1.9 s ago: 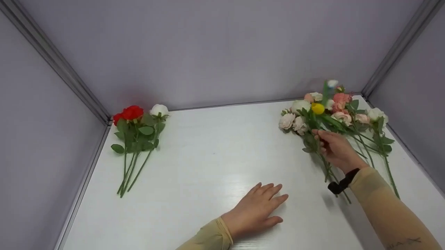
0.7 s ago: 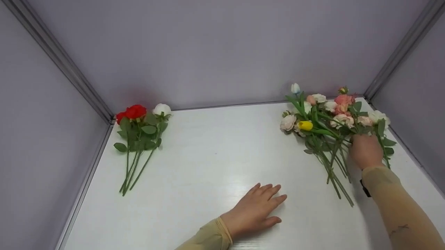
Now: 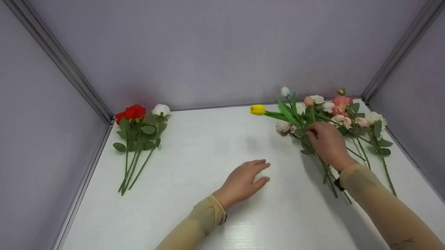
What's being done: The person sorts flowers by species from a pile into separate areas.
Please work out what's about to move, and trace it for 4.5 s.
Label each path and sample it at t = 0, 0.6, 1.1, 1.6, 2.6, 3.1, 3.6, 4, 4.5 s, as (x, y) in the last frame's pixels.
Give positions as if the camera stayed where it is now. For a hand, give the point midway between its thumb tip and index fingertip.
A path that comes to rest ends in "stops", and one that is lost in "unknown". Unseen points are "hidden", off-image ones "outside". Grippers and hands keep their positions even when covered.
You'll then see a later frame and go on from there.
yellow tulip: (293, 122) (238, 143) (232, 144) (235, 144) (181, 145) stops
left hand: (270, 170) (243, 146) (237, 149) (238, 152) (181, 144) (181, 142) (205, 135) (258, 164) (287, 200)
right hand: (306, 132) (248, 160) (241, 176) (239, 178) (224, 169) (231, 172) (273, 149) (310, 138) (310, 140)

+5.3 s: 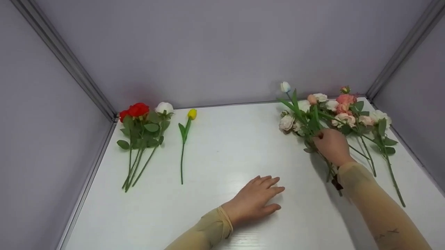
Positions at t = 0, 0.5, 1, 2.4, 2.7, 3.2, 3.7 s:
white and blue tulip: (305, 121) (264, 122) (237, 136) (226, 129) (194, 139) (188, 142) (189, 142)
left hand: (282, 194) (257, 154) (244, 146) (226, 143) (195, 147) (187, 149) (196, 143)
right hand: (314, 139) (276, 146) (247, 163) (240, 174) (239, 167) (237, 176) (255, 161)

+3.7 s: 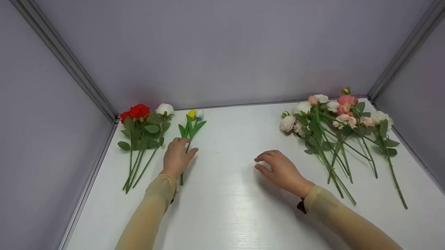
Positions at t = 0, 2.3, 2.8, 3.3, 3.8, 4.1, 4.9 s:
white rose: (388, 153) hidden (340, 131) (243, 140) (231, 136) (228, 134) (227, 130)
left hand: (196, 144) (293, 211) (280, 182) (252, 148) (239, 146) (234, 143) (235, 146)

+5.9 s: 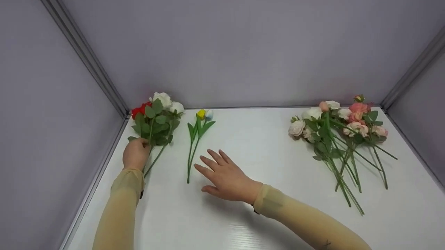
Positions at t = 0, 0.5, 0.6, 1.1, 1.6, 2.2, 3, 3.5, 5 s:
peach tulip: (330, 135) (330, 135) (330, 135) (330, 135) (330, 135) (331, 137) (317, 136) (249, 145) (201, 140)
left hand: (151, 143) (152, 147) (152, 145) (180, 134) (263, 182) unknown
right hand: (200, 175) (209, 175) (210, 174) (248, 153) (327, 141) (340, 153) (315, 147) (254, 165) (254, 175)

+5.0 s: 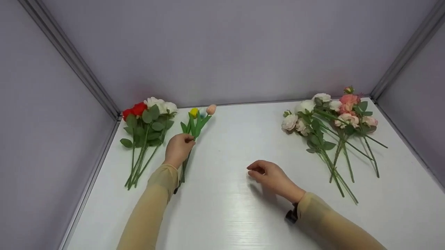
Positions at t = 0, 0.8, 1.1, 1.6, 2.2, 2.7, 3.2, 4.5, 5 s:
white rose: (321, 142) (321, 142) (321, 142) (320, 142) (329, 139) (305, 129) (265, 136) (132, 133) (135, 136)
left hand: (197, 139) (202, 136) (232, 144) (294, 203) (295, 204) (282, 178) (266, 181) (137, 157) (135, 160)
right hand: (248, 170) (264, 163) (297, 145) (322, 148) (331, 149) (301, 137) (264, 146) (217, 171) (217, 177)

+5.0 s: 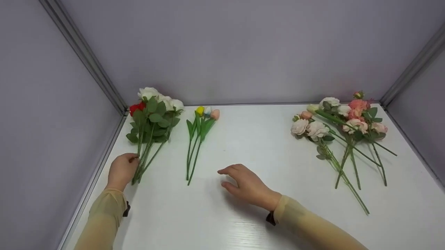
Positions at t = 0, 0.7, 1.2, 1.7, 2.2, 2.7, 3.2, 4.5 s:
pale pink peony sprig: (324, 147) (324, 147) (324, 147) (324, 147) (328, 150) (315, 146) (282, 135) (276, 137)
left hand: (140, 156) (153, 146) (245, 179) (310, 216) unknown
right hand: (221, 176) (238, 167) (299, 148) (333, 157) (330, 160) (313, 154) (281, 146) (273, 149)

